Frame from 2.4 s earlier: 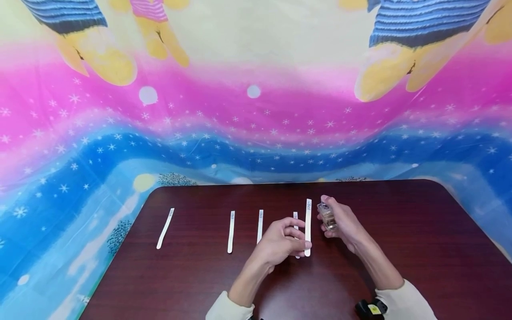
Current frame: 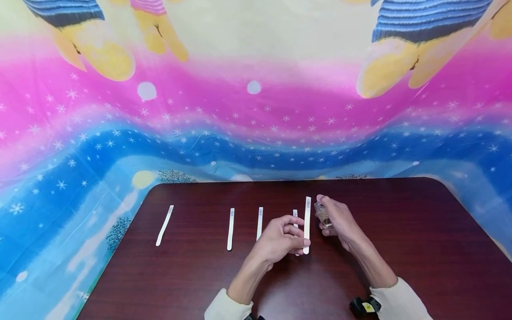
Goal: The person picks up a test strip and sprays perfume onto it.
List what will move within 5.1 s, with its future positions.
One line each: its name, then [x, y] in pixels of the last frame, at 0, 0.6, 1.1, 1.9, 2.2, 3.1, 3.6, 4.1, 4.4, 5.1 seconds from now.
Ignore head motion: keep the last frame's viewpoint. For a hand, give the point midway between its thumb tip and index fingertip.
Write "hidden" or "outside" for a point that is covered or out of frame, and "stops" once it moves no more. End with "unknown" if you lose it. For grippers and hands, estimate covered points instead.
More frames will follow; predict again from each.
glass perfume bottle: [323, 215] [326, 214] [327, 215] [332, 214] [333, 214] [351, 214] [350, 214] stops
white paper test strip: [307, 225] [306, 225] [302, 225] [291, 230] [274, 231] [223, 226] [205, 221] [204, 223] [199, 222] [196, 225]
left hand: [312, 233] [310, 234] [306, 235] [291, 237] [274, 237] [224, 232] [206, 228] [204, 229] [198, 228] [194, 231]
right hand: [319, 202] [322, 201] [323, 202] [328, 201] [328, 201] [349, 199] [347, 200] stops

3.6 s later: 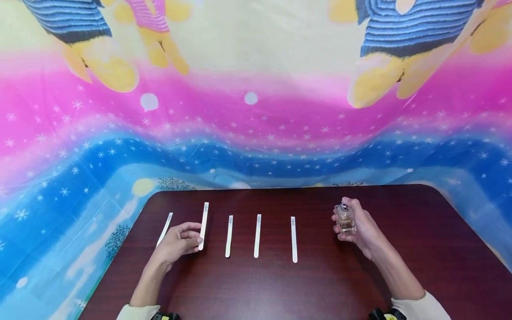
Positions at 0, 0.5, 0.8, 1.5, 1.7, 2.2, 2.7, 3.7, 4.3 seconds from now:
left hand: [204, 234] [203, 235] [197, 235] [193, 238] stops

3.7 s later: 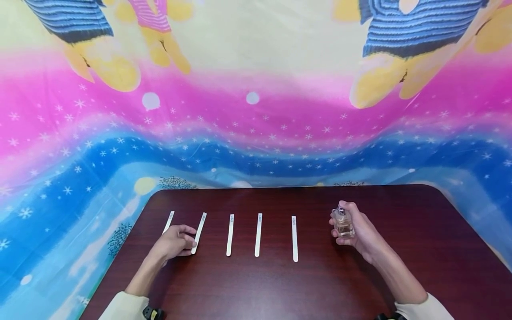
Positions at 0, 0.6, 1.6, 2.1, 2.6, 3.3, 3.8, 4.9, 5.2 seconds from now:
white paper test strip: [230, 235] [230, 235] [230, 235] [230, 236] [233, 234] [233, 234] [233, 232] [242, 223] [246, 223]
left hand: [197, 241] [196, 239] [228, 238] [231, 243] [230, 244] [230, 246] [232, 242] [245, 232] [248, 232]

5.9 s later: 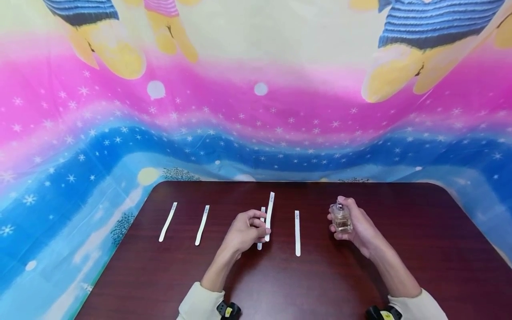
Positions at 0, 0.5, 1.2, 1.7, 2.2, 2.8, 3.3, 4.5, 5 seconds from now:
glass perfume bottle: [341, 219] [337, 217] [331, 215] [325, 212] [318, 212] stops
white paper test strip: [270, 216] [284, 218] [295, 219] [298, 222] stops
left hand: [271, 226] [286, 226] [299, 230] [303, 232] stops
right hand: [338, 205] [334, 204] [328, 201] [322, 198] [315, 198] stops

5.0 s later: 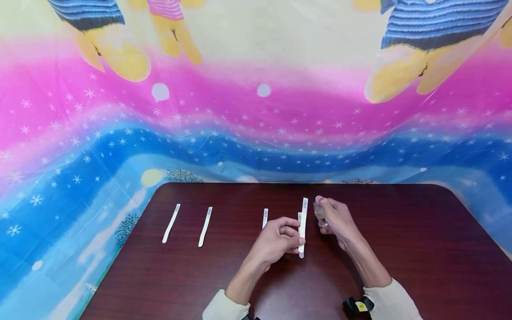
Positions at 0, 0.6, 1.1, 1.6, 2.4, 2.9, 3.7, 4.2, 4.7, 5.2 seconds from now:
glass perfume bottle: [320, 214] [320, 214] [320, 215] [322, 215] [326, 217] [330, 218] [350, 221] [354, 220] [350, 222] [349, 222]
white paper test strip: [303, 224] [300, 225] [297, 224] [295, 224] [281, 226] [259, 220] [247, 221] [241, 222] [234, 222] [235, 221]
left hand: [307, 234] [304, 233] [300, 231] [297, 232] [282, 232] [261, 228] [247, 229] [242, 230] [236, 230] [237, 229]
right hand: [318, 202] [318, 202] [318, 203] [318, 202] [321, 204] [325, 205] [346, 207] [350, 206] [346, 207] [345, 207]

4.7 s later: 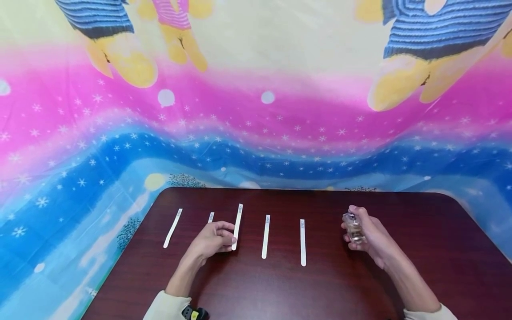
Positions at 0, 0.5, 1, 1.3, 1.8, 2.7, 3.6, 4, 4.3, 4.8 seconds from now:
left hand: [238, 236] [239, 234] [238, 233] [239, 235] [238, 237] [236, 239] [263, 239] [267, 242] stops
right hand: [349, 213] [348, 214] [347, 215] [346, 215] [347, 215] [348, 214] [342, 215] [343, 214] [342, 215] [339, 214]

